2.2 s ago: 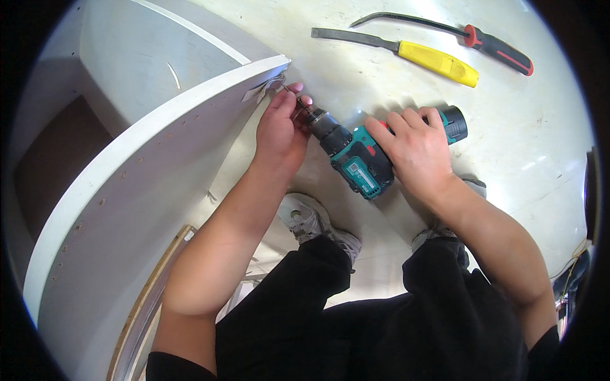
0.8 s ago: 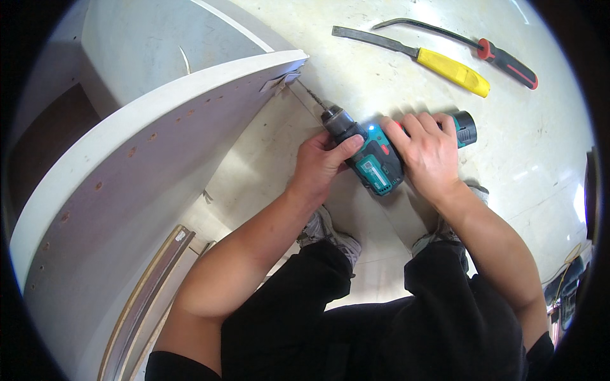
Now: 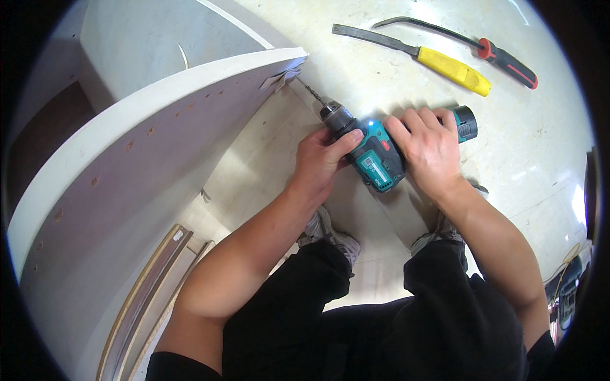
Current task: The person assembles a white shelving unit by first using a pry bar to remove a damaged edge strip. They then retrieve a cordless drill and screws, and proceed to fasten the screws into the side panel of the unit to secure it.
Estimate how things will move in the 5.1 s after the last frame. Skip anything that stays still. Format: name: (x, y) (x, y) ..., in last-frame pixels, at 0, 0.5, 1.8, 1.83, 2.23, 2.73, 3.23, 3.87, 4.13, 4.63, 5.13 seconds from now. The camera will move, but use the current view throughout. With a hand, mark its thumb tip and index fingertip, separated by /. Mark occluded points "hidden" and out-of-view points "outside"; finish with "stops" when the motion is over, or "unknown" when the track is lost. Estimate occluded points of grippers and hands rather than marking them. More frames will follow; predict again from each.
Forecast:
teal and black cordless drill: (374, 153) (373, 153) (370, 151) (370, 152) (370, 153) (367, 151) (365, 150) (367, 150) (404, 194) (413, 169) (414, 168)
left hand: (357, 132)/(355, 128) (352, 132)/(352, 127) (347, 128)/(347, 125) (346, 128)/(347, 125) (347, 128)/(346, 124) (343, 126)/(344, 123) (341, 124)/(342, 121) (345, 129)/(346, 130) (382, 190)/(377, 189) (302, 79)/(301, 82) (303, 71)/(301, 80)
right hand: (403, 135)/(399, 130) (402, 135)/(398, 129) (397, 133)/(397, 129) (397, 133)/(397, 129) (399, 134)/(398, 130) (397, 133)/(397, 130) (394, 131)/(393, 126) (398, 134)/(384, 105) (426, 179)/(413, 154) (446, 165)/(438, 132) (449, 166)/(438, 132)

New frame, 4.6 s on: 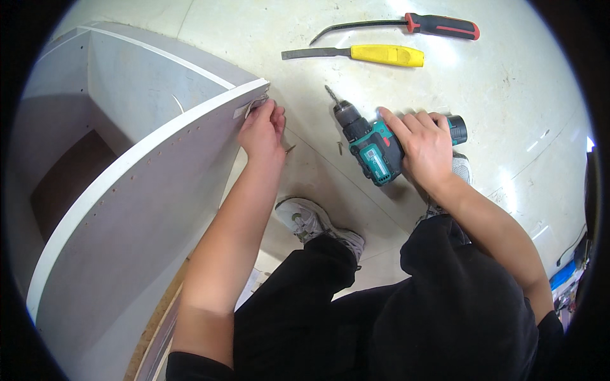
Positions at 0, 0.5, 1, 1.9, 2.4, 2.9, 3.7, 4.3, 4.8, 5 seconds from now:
teal and black cordless drill: (376, 150) (378, 149) (382, 145) (333, 201) (302, 212) (269, 218) stops
left hand: (270, 101)/(271, 103) (270, 95)/(271, 102) (296, 146)/(288, 141) (255, 229)/(253, 228) (234, 203)/(239, 200) (226, 201)/(229, 197) stops
right hand: (409, 138)/(386, 110) (412, 138)/(388, 111) (417, 135)/(386, 106) (337, 177)/(313, 180) (290, 192)/(278, 197) (267, 207)/(251, 207) (271, 204)/(256, 205) (274, 210)/(260, 206) stops

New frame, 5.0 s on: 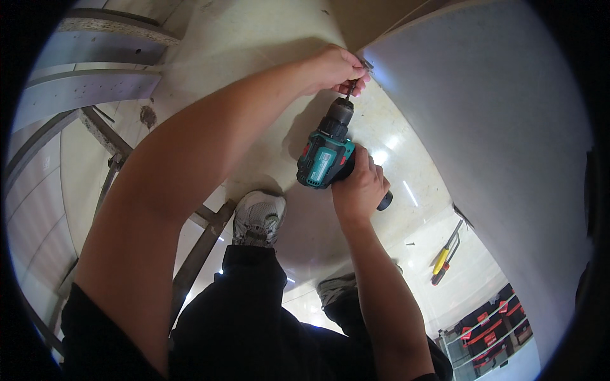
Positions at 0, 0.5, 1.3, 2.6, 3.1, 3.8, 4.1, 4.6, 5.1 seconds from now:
teal and black cordless drill: (326, 156) (328, 157) (332, 158) (326, 155) (330, 152) (330, 152) (329, 152) (322, 148) (315, 143)
left hand: (365, 72)/(368, 81) (363, 73)/(368, 82) (362, 71)/(367, 80) (348, 72)/(344, 83) (340, 157)/(328, 132) (337, 156)/(331, 132) (339, 156)/(330, 135) (335, 152)/(327, 131) (320, 149)/(317, 126)
right hand: (351, 172)/(356, 149) (350, 172)/(355, 149) (354, 170)/(359, 145) (348, 172)/(354, 152) (348, 168)/(354, 152) (345, 167)/(352, 151) (344, 167)/(352, 151) (337, 166)/(346, 152) (330, 161)/(340, 152)

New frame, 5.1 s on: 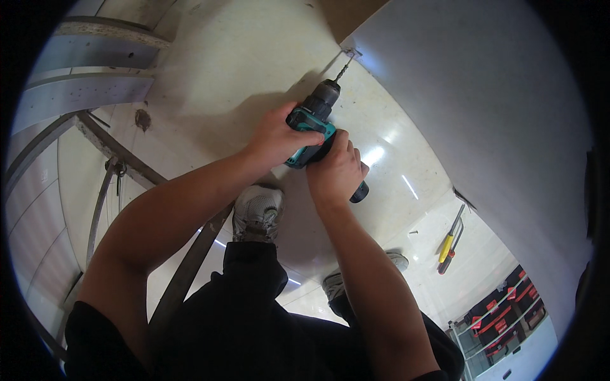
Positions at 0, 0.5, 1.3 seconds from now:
left hand: (314, 138)/(311, 116) (309, 73)/(298, 76) (350, 57)/(352, 37)

